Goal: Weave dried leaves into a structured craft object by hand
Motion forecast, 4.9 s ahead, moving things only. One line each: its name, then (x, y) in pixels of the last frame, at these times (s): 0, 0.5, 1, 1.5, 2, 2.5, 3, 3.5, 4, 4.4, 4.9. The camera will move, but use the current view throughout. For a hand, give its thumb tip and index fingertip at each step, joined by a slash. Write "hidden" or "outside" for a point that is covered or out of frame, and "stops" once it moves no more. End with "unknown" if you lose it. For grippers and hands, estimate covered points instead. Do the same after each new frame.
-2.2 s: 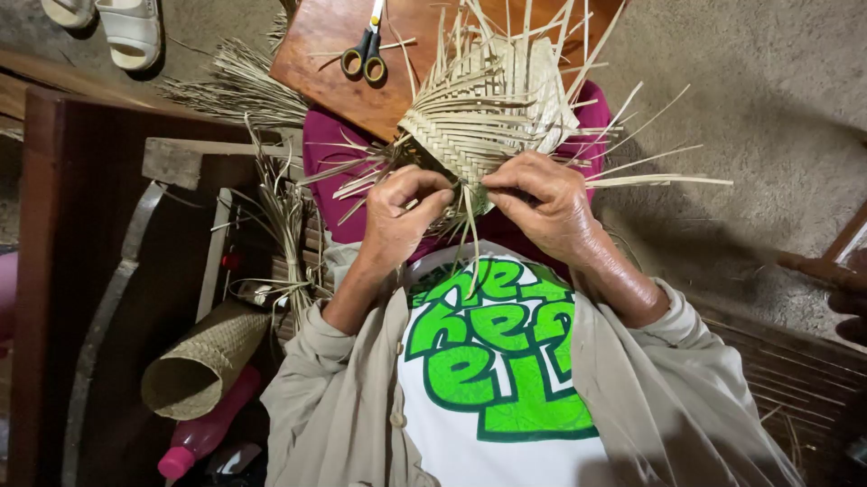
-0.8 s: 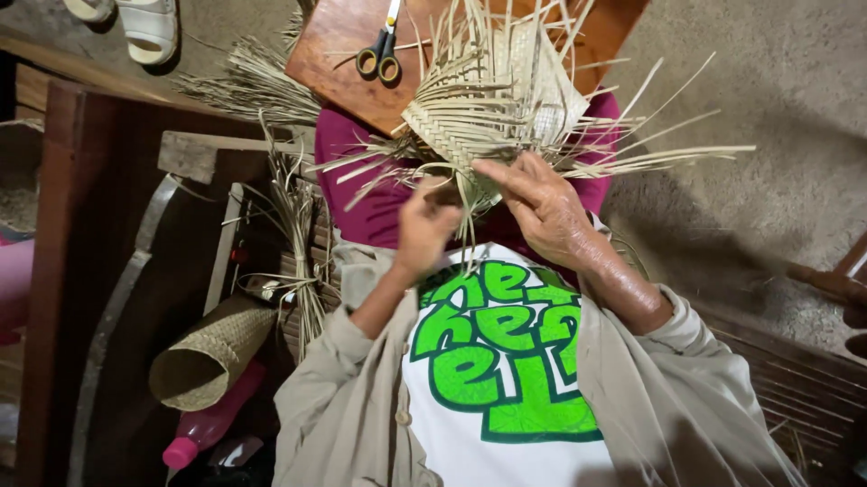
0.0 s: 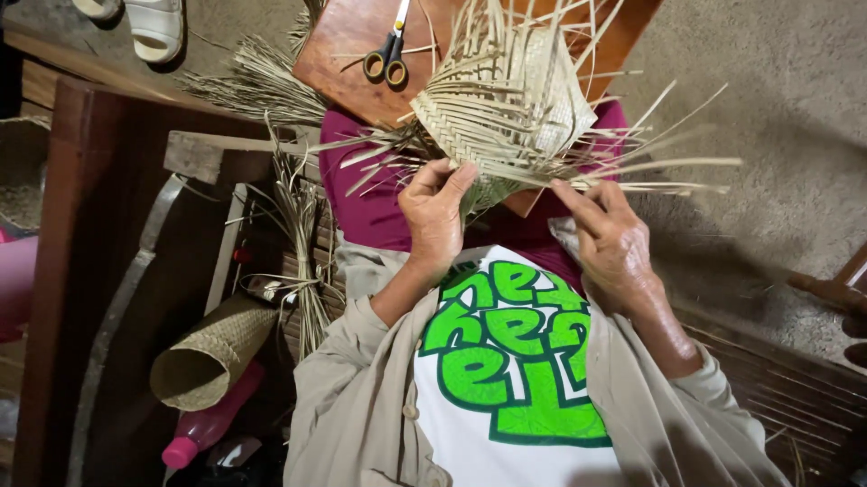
partly woven dried-leaf craft: (499, 114) (513, 117) (511, 112) (500, 115) (508, 115) (513, 119) stops
left hand: (483, 164)/(469, 166) (503, 186)/(476, 153) (486, 163)/(469, 153) (455, 143)/(448, 142) (451, 148)/(460, 174) (471, 166)/(479, 181) (482, 155)/(486, 171) (465, 184)/(459, 172) (482, 186)/(481, 185) (487, 173)/(483, 169) (486, 184)/(479, 182)
right hand: (582, 211)/(557, 185) (611, 229)/(592, 202) (575, 230)/(553, 212) (515, 257)/(482, 251) (520, 194)/(503, 173) (524, 191)/(508, 177) (520, 188)/(506, 177) (520, 184)/(513, 180) (517, 189)/(509, 181) (516, 189)/(512, 182) (519, 190)/(519, 182)

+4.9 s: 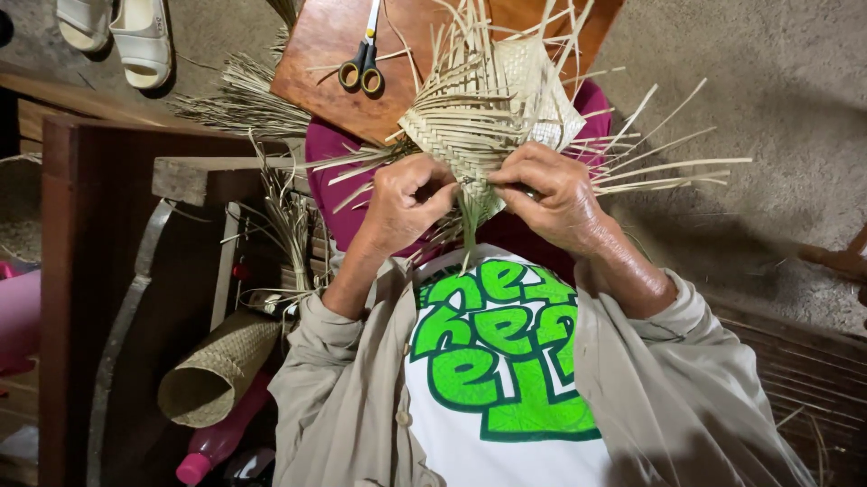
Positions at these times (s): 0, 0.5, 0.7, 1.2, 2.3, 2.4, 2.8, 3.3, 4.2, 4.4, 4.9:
left hand: (461, 183)/(454, 182) (463, 182)/(456, 180) (466, 178)/(458, 175) (427, 190)/(420, 188) (430, 164)/(439, 172) (435, 162)/(446, 166) (441, 164)/(452, 171) (453, 167)/(461, 181) (468, 163)/(467, 186) (462, 166)/(461, 185) (432, 163)/(436, 167)
right hand: (493, 187)/(492, 179) (493, 186)/(491, 180) (488, 184)/(485, 176) (500, 186)/(466, 164) (529, 192)/(510, 171) (513, 192)/(489, 171) (496, 192)/(478, 174) (498, 189)/(478, 182) (499, 185)/(482, 183) (497, 185)/(485, 182) (491, 179)/(495, 172)

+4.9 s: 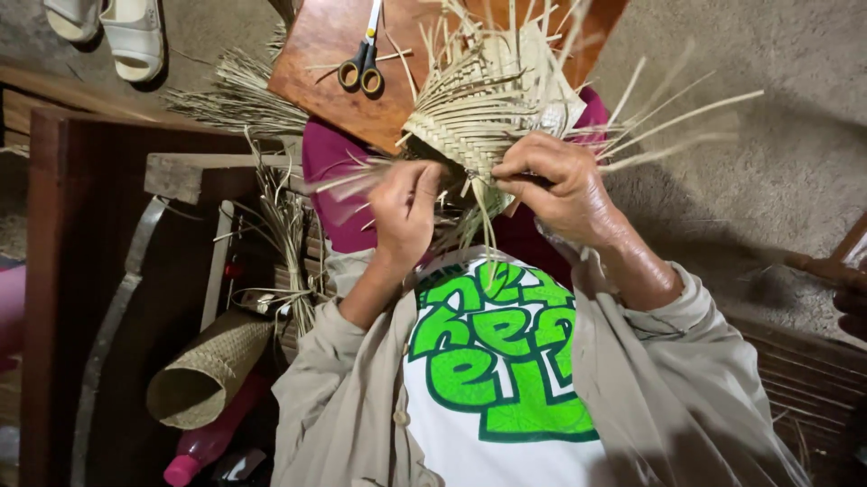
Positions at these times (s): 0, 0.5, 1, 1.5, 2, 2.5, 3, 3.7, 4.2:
partly woven dried-leaf craft: (490, 106) (490, 104) (492, 101) (500, 89) (500, 87) (492, 91) (483, 98) stops
left hand: (434, 165)/(437, 169) (467, 170)/(459, 162) (485, 179)/(489, 160) (470, 163)/(465, 149) (473, 144)/(481, 143) (432, 165)/(437, 172) (439, 174)/(441, 174) (451, 159)/(453, 158) (482, 179)/(481, 172)
right hand: (493, 182)/(497, 175) (490, 182)/(495, 173) (492, 185)/(497, 174) (502, 166)/(507, 156) (495, 160)/(499, 148) (486, 157)/(488, 149) (480, 167)/(482, 160) (487, 164)/(487, 157) (484, 175)/(493, 181)

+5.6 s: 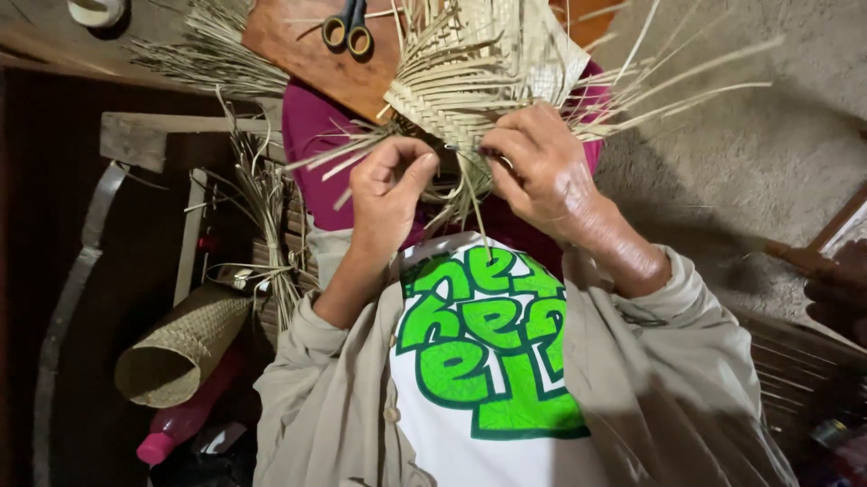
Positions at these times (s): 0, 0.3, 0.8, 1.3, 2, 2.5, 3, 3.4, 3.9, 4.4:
partly woven dried-leaf craft: (482, 73) (479, 62) (488, 54) (487, 54) (489, 55) (484, 58) (486, 54) (471, 44) (466, 42) (483, 48)
left hand: (432, 156)/(432, 158) (431, 142)/(434, 147) (433, 144)/(440, 141) (452, 142)/(446, 138) (449, 141)/(441, 139) (448, 132)/(438, 118) (437, 131)/(435, 108) (438, 150)/(430, 127) (450, 118)/(441, 112) (451, 113)/(442, 113)
right hand: (487, 153)/(489, 140) (485, 151)/(474, 132) (495, 137)/(487, 121) (484, 150)/(483, 133) (482, 150)/(479, 137) (478, 148)/(469, 139) (504, 146)/(472, 129) (488, 144)/(449, 115) (489, 151)/(451, 118) (554, 158)/(525, 131)

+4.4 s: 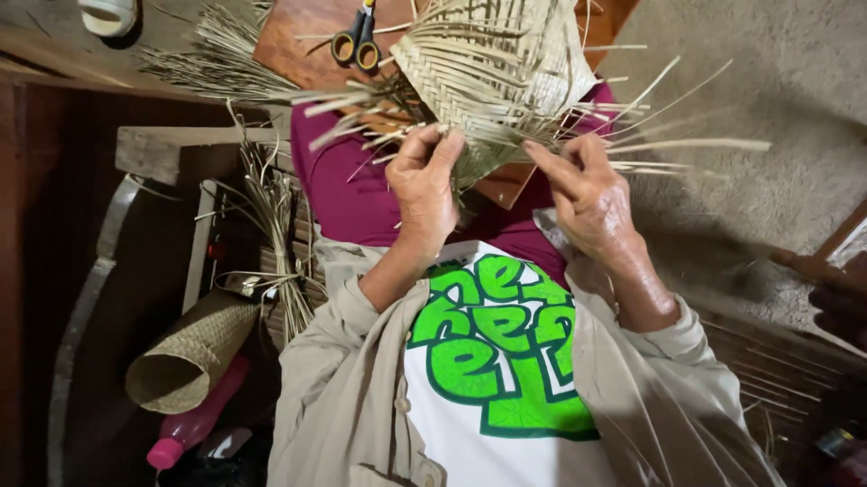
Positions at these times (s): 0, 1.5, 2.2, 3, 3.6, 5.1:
left hand: (460, 132)/(451, 132) (436, 118)/(429, 157) (426, 122)/(429, 128) (441, 130)/(426, 120) (443, 133)/(431, 127) (465, 135)/(457, 141)
right hand: (558, 175)/(530, 150) (741, 386)/(755, 425) (511, 164)/(486, 133) (507, 154)/(482, 137) (509, 148)/(492, 141) (499, 149)/(488, 138)

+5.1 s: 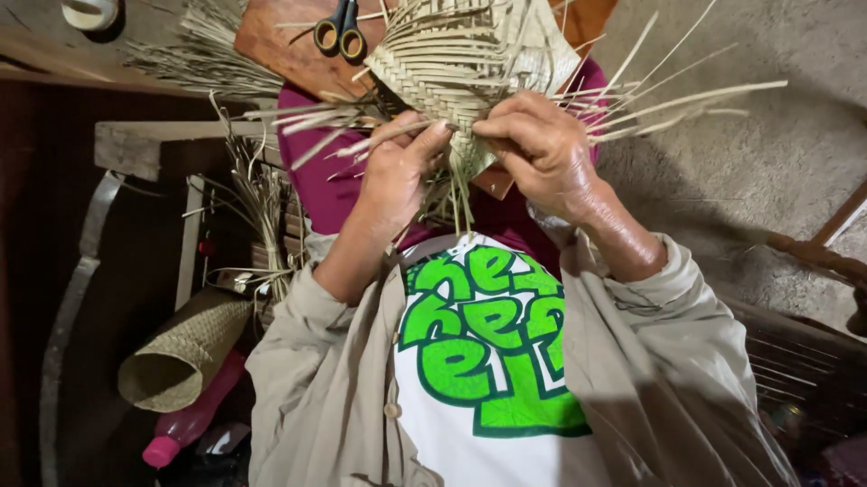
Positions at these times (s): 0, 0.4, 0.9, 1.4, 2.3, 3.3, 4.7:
partly woven dried-leaf craft: (470, 73) (467, 77) (469, 65) (469, 71) (469, 64) (441, 59) (472, 58)
left hand: (452, 128)/(444, 135) (438, 150)/(445, 140) (439, 137)/(436, 134) (440, 138)/(434, 137) (446, 141)/(428, 118) (438, 120)/(426, 115) (443, 122)/(443, 155)
right hand: (487, 143)/(475, 131) (479, 146)/(471, 138) (480, 151)/(473, 141) (480, 149)/(471, 140) (480, 148)/(466, 141) (548, 144)/(525, 118) (489, 148)/(471, 146)

